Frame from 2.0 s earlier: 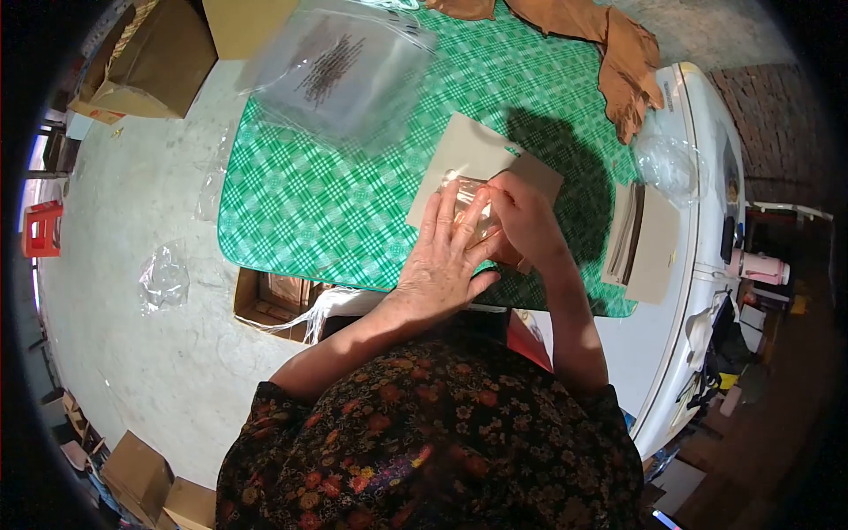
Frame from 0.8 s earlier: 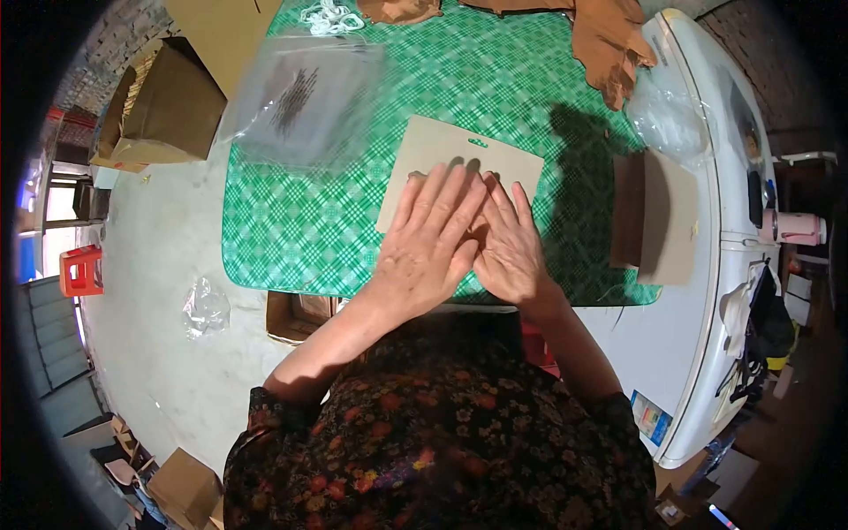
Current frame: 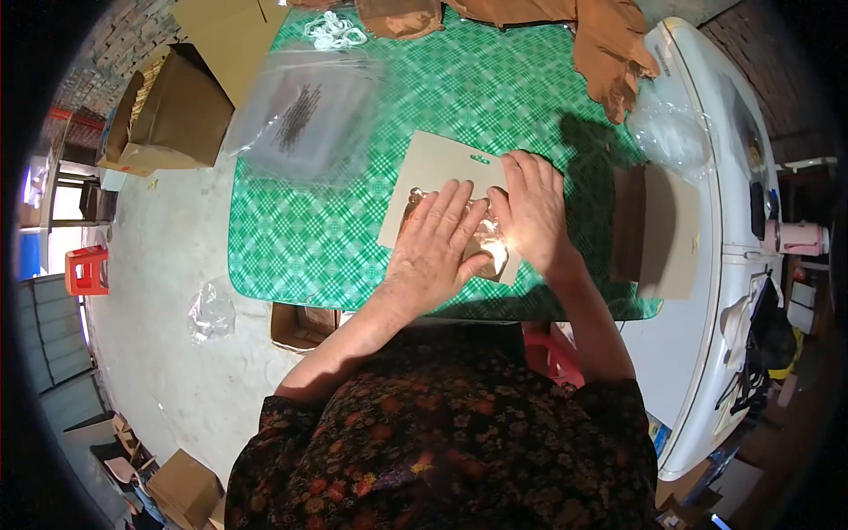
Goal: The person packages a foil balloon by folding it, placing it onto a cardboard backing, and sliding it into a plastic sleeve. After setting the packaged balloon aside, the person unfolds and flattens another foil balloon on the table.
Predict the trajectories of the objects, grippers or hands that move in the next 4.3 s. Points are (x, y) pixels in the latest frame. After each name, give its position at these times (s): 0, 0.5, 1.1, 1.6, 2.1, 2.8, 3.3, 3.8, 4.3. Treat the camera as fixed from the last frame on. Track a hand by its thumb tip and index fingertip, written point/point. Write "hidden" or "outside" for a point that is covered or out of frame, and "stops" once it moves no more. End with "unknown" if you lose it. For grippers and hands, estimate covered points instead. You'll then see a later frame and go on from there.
beige cardboard backing card: (461, 208) (460, 207) (461, 208) (454, 210) (465, 207) (538, 112) (566, 75) (543, 49) (527, 65)
right hand: (494, 192)/(506, 158) (497, 201)/(506, 162) (518, 183)/(516, 171) (512, 210)/(507, 187) (532, 200)/(542, 218) (606, 107)/(602, 113) (574, 78)/(565, 86) (617, 60)/(616, 59) (587, 90)/(591, 92)

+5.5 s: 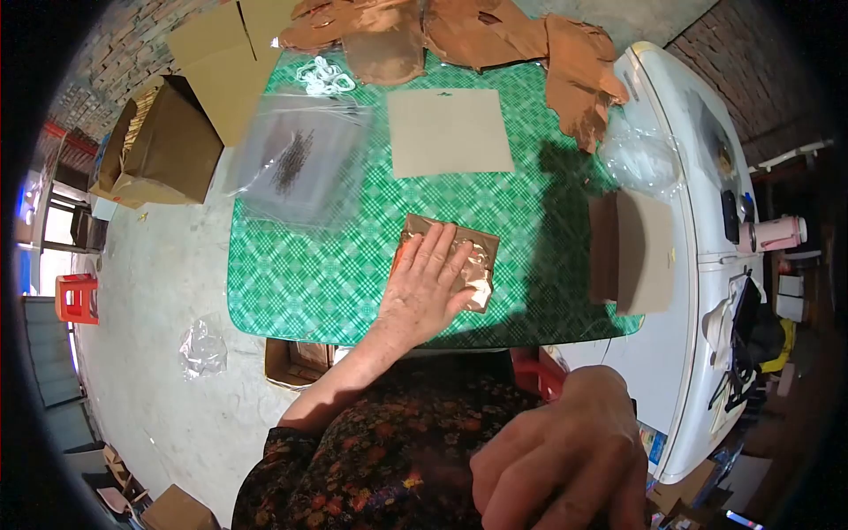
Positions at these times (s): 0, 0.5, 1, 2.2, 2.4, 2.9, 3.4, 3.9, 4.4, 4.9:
beige cardboard backing card: (449, 131) (447, 129) (450, 138) (480, 136) (500, 122) (562, 165) (653, 256) (637, 251) stops
right hand: outside (461, 175)/(463, 144) (497, 119)/(503, 100) (516, 82)/(538, 103) (532, 71)/(557, 87) (575, 97)/(589, 103) (708, 242)/(704, 258) (699, 245)/(706, 251) (635, 210)/(638, 207) (565, 122)/(562, 122)

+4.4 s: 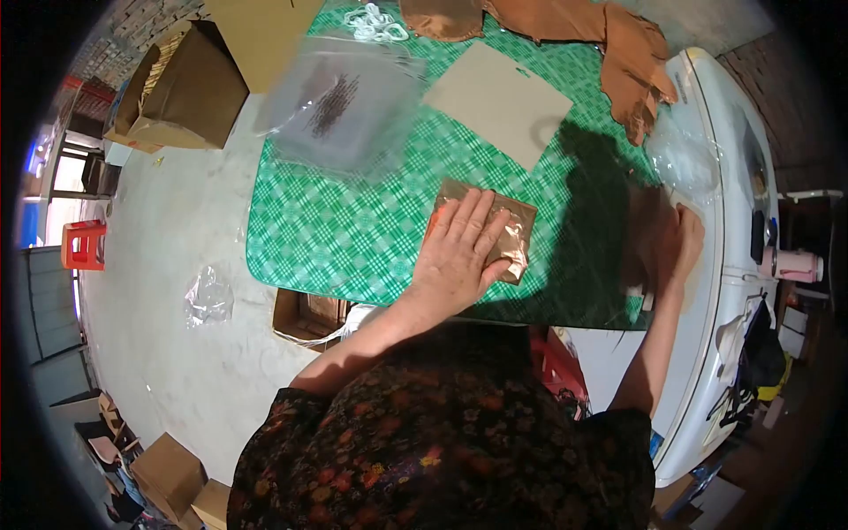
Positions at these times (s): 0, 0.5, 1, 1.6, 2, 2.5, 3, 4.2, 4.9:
folded copper foil balloon: (480, 229) (480, 227) (480, 229) (480, 228) (479, 231) (479, 241) (471, 279) (500, 266) (512, 177)
beige cardboard backing card: (498, 103) (498, 103) (498, 103) (498, 103) (498, 103) (498, 103) (498, 103) (498, 103) (512, 192)
small white ribbon coil: hidden hidden hidden (514, 96) (551, 154) (551, 154) (551, 154) (551, 154) hidden
left hand: (506, 267)/(502, 209) (509, 269)/(501, 211) (508, 268)/(501, 211) (507, 266)/(500, 210) (506, 267)/(500, 211) (505, 273)/(501, 220) (493, 312)/(493, 260) (463, 266)/(466, 256) (481, 141)/(483, 150)
right hand: (674, 210)/(677, 207) (628, 109)/(626, 109) (406, 38)/(404, 32) (532, 97)/(529, 76) (520, 164)/(512, 139) (520, 247)/(524, 211) (486, 339)/(496, 284) (545, 278)/(532, 264) (535, 263)/(537, 242)

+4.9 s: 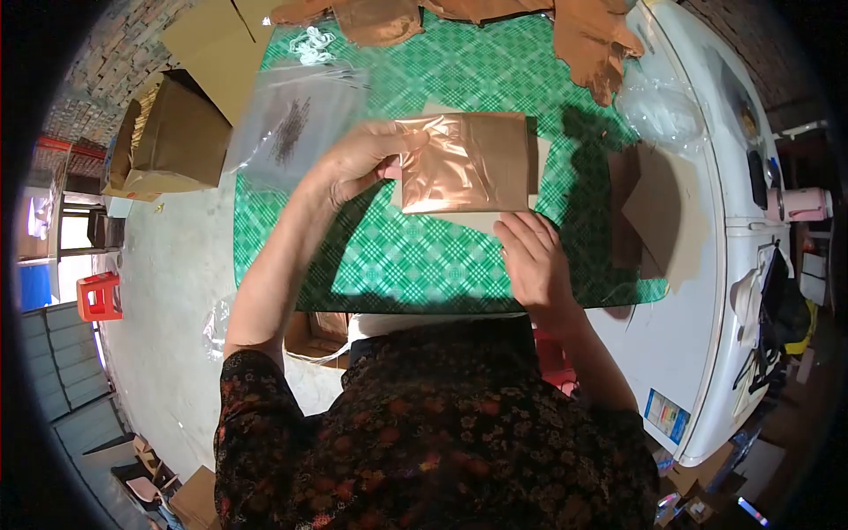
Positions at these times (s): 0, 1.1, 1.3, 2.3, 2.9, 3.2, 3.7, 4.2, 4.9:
folded copper foil balloon: (464, 163) (473, 181) (473, 181) (472, 183) (471, 182) (469, 184) (475, 187) (474, 187) (470, 219)
beige cardboard backing card: (474, 179) (470, 186) (471, 187) (470, 189) (467, 189) (467, 187) (472, 183) (470, 186) (462, 213)
left hand: (423, 134)/(430, 143) (438, 149)/(427, 127) (432, 149)/(415, 118) (493, 210)/(494, 160) (487, 205)/(494, 159) (485, 202)/(493, 160) (490, 198)/(490, 148) (488, 191)/(493, 148) (485, 224)/(488, 181)
right hand: (507, 248)/(503, 225) (515, 157)/(519, 165) (515, 157)/(521, 166) (517, 158)/(526, 170) (471, 204)/(503, 148) (487, 197)/(517, 147) (495, 201)/(521, 152) (512, 199)/(536, 155) (530, 227)/(540, 186)

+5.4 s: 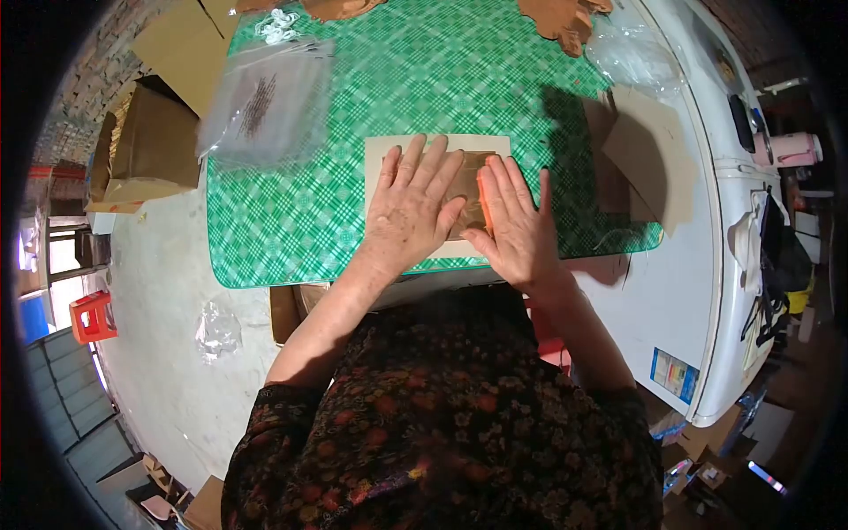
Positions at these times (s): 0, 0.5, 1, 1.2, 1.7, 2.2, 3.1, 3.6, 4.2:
folded copper foil balloon: (441, 196) (445, 210) (448, 226) (446, 226) (457, 227) (455, 214) (486, 190) (508, 188) (494, 213)
beige cardboard backing card: (439, 196) (440, 211) (443, 225) (442, 224) (454, 228) (454, 213) (483, 187) (510, 185) (496, 212)
clear plastic sleeve: hidden hidden hidden hidden (252, 107) (258, 104) (248, 88) (382, 68) (407, 86)
left hand: (459, 200)/(457, 152) (460, 216)/(455, 166) (457, 226)/(450, 179) (453, 223)/(446, 177) (293, 125)/(274, 119) (293, 124)/(282, 121) (250, 67)/(243, 68) (417, 117)/(413, 110) (448, 132)/(440, 126)
right hand: (469, 235)/(491, 172) (487, 303)/(484, 290) (461, 257)/(468, 218) (463, 249)/(469, 217) (475, 257)/(461, 237) (480, 248)/(495, 200) (500, 239)/(511, 204) (528, 220)/(533, 197) (513, 249)/(514, 234)

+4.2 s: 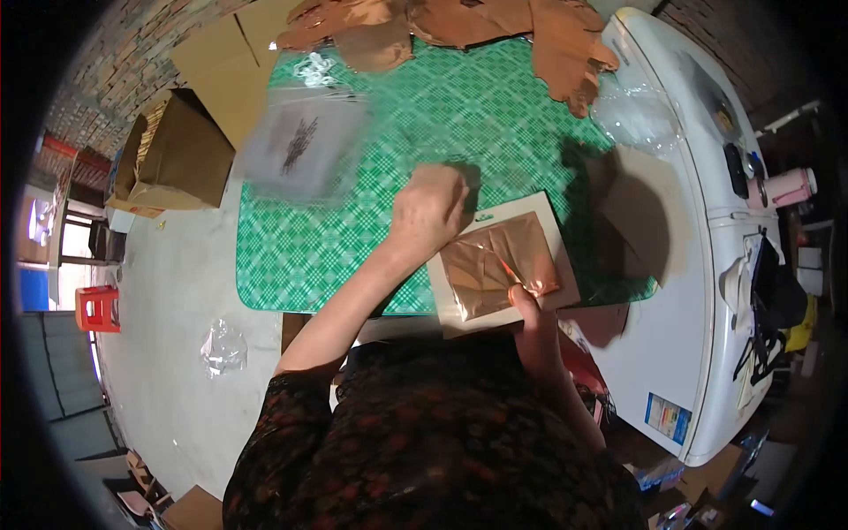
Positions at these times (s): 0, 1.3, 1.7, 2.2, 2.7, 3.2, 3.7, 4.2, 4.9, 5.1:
folded copper foil balloon: (500, 265) (496, 269) (504, 268) (501, 279) (498, 273) (491, 270) (494, 261) (486, 265) (468, 256) (459, 260)
beige cardboard backing card: (501, 264) (497, 269) (505, 267) (499, 281) (498, 274) (491, 270) (494, 259) (487, 262) (468, 257) (460, 261)
clear plastic sleeve: (431, 148) (431, 145) (430, 153) (427, 158) (422, 175) (438, 182) (453, 194) (449, 200) (446, 220) (441, 228)
left hand: (463, 191)/(457, 186) (461, 209)/(458, 200) (469, 215)/(457, 211) (468, 221)/(458, 215) (461, 238)/(460, 230) (466, 235)/(481, 218) (485, 253)/(479, 233) (424, 194)/(424, 187) (185, 314)/(179, 303) (294, 303)/(304, 295)
right hand: (514, 297)/(516, 284) (522, 285)/(517, 261) (528, 279)/(522, 260) (530, 290)/(520, 281) (525, 285)/(519, 268) (510, 291)/(513, 256) (507, 284)/(513, 245) (507, 285)/(510, 258) (489, 283)/(472, 268) (483, 286)/(464, 276)

